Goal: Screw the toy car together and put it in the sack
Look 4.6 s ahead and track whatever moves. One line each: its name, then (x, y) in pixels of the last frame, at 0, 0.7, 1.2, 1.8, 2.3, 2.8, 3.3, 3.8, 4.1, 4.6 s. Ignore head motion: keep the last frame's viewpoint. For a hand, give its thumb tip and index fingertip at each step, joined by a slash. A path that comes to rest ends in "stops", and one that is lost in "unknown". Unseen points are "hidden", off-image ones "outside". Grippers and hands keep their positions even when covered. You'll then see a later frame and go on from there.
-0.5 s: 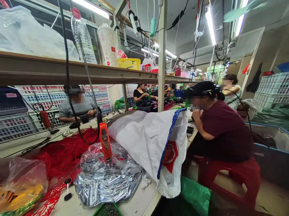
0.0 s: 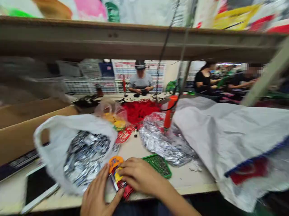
orange electric screwdriver: (170, 112) (170, 112) (170, 112) (170, 114) (167, 134) (172, 143) (170, 143) (155, 126) (139, 128) (118, 129)
left hand: (116, 187)/(108, 167) (120, 188)/(111, 167) (120, 192)/(121, 181) (122, 185)/(121, 179) stops
right hand: (120, 182)/(116, 178) (123, 180)/(117, 181) (130, 179)/(120, 173) (168, 121)/(167, 117) (156, 141)/(155, 137) (160, 149)/(159, 148) (157, 150)/(156, 149) (141, 133)/(140, 133) (124, 136)/(124, 136) (102, 146)/(110, 151)

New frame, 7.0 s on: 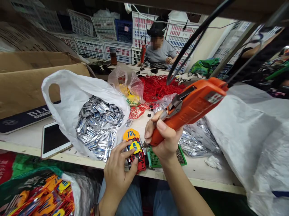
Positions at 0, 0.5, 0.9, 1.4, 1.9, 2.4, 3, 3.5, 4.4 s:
orange electric screwdriver: (185, 111) (167, 108) (209, 116) (204, 128) (208, 127) (180, 111) (171, 115) (161, 114) (219, 112)
left hand: (134, 156)/(134, 152) (134, 157)/(134, 153) (133, 157)/(133, 152) (132, 157)/(133, 152) (134, 157)/(133, 152) (135, 157)/(134, 150) (135, 157)/(134, 149) (135, 157)/(134, 149) (140, 156)/(126, 137)
right hand: (155, 121)/(153, 120) (138, 126)/(141, 131) (172, 124)/(171, 121) (177, 133)/(176, 132) (180, 130)/(179, 129) (143, 124)/(144, 124) (140, 128)/(141, 126) (131, 131)/(133, 129) (195, 133)/(208, 115)

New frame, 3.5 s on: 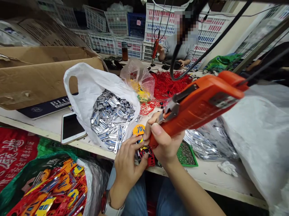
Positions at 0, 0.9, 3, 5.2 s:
orange, yellow and red toy car body: (142, 144) (144, 142) (168, 171) (63, 180)
orange electric screwdriver: (192, 108) (248, 113) (261, 91) hidden
left hand: (145, 152)/(144, 144) (149, 152)/(136, 132) outside/(140, 170) (59, 186)/(60, 176)
right hand: (147, 125)/(149, 124) (212, 134)/(229, 116) (188, 158)/(169, 151) unknown

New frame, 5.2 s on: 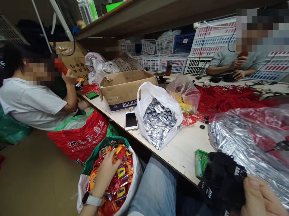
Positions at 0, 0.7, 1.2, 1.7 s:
black plastic car base: hidden hidden (222, 183) (212, 184)

